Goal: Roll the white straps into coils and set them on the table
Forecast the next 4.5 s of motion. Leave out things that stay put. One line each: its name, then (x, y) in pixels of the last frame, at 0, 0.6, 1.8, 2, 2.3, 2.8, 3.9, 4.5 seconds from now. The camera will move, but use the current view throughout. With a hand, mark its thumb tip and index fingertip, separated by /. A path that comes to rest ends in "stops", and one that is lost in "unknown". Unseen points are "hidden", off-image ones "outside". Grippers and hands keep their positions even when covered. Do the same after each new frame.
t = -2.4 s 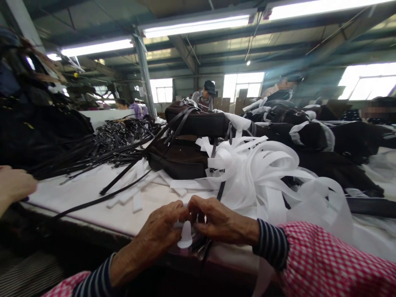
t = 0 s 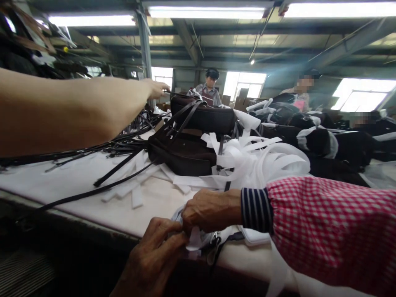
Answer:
coiled strap wrapped in white foam: (192, 233) (196, 230) (196, 225) (195, 224) (193, 216) (192, 206) (189, 193) (184, 202)
left hand: (177, 245)/(192, 242) (184, 234)/(189, 246) (175, 248)/(198, 229) (180, 243)/(193, 238) (190, 232)/(187, 226) (190, 215)/(183, 209) (186, 193)/(184, 192) (189, 196)/(188, 194)
right hand: (194, 223)/(192, 230) (205, 222)/(205, 227) (210, 245)/(205, 235) (212, 241)/(205, 234) (210, 225)/(203, 221) (208, 216)/(203, 210) (197, 192)/(197, 182) (192, 198)/(194, 194)

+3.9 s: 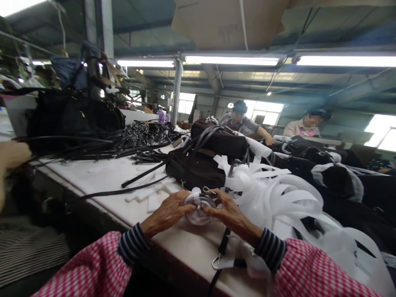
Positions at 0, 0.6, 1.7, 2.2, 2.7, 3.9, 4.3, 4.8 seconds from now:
coiled strap wrapped in white foam: (198, 208) (192, 216) (192, 219) (193, 220) (196, 222) (193, 225) (193, 226) (191, 228)
left hand: (196, 207)/(194, 206) (199, 210)/(197, 209) (203, 207)/(201, 209) (201, 207)/(200, 212) (205, 212)/(202, 217) (192, 227)/(195, 229) (193, 217)/(192, 223) (194, 214)/(195, 216)
right hand: (205, 209)/(206, 199) (201, 214)/(203, 211) (202, 215)/(203, 212) (202, 217)/(200, 221) (206, 221)/(205, 230) (197, 223)/(194, 222) (199, 218)/(200, 213) (204, 217)/(201, 214)

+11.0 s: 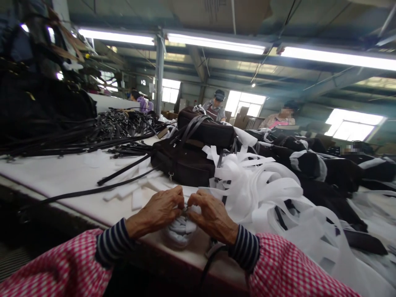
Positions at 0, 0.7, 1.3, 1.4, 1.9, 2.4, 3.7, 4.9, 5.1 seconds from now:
right hand: (188, 213)/(189, 207) (189, 216)/(188, 209) (191, 216)/(187, 217) (193, 214)/(187, 217) (187, 214)/(186, 215) (187, 222)/(179, 221) (186, 223)/(185, 216) (186, 220)/(188, 219) (185, 219)/(188, 217)

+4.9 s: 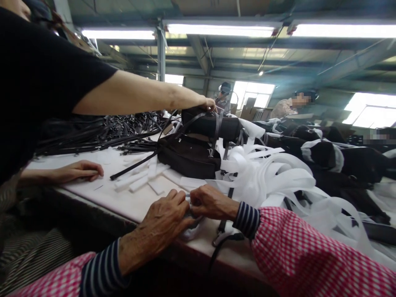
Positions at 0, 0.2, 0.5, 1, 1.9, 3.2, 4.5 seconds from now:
left hand: (191, 220)/(190, 216) (184, 222)/(192, 215) (185, 223)/(191, 219) (185, 227)/(198, 217) (181, 228)/(190, 206) (189, 212)/(190, 208) (188, 212)/(190, 213)
right hand: (193, 211)/(196, 209) (192, 209)/(195, 208) (191, 208)/(195, 206) (191, 209)/(195, 207) (200, 219)/(190, 214) (197, 200)/(193, 201) (195, 204)/(195, 208)

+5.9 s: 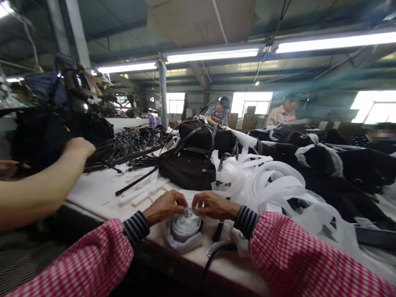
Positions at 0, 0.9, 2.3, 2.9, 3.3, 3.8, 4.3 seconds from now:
coiled strap wrapped in white foam: (185, 229) (187, 232) (194, 223) (179, 219) (179, 220) stops
left hand: (186, 210)/(187, 210) (201, 214)/(202, 202) (197, 237)/(201, 213) (174, 222)/(184, 213) (166, 232)/(185, 211) (175, 230)/(188, 221) (177, 231)/(189, 225)
right hand: (197, 213)/(194, 210) (211, 191)/(206, 185) (205, 227)/(202, 217) (189, 216)/(189, 212) (186, 212)/(189, 215) (183, 213)/(184, 215) (185, 217)/(185, 212)

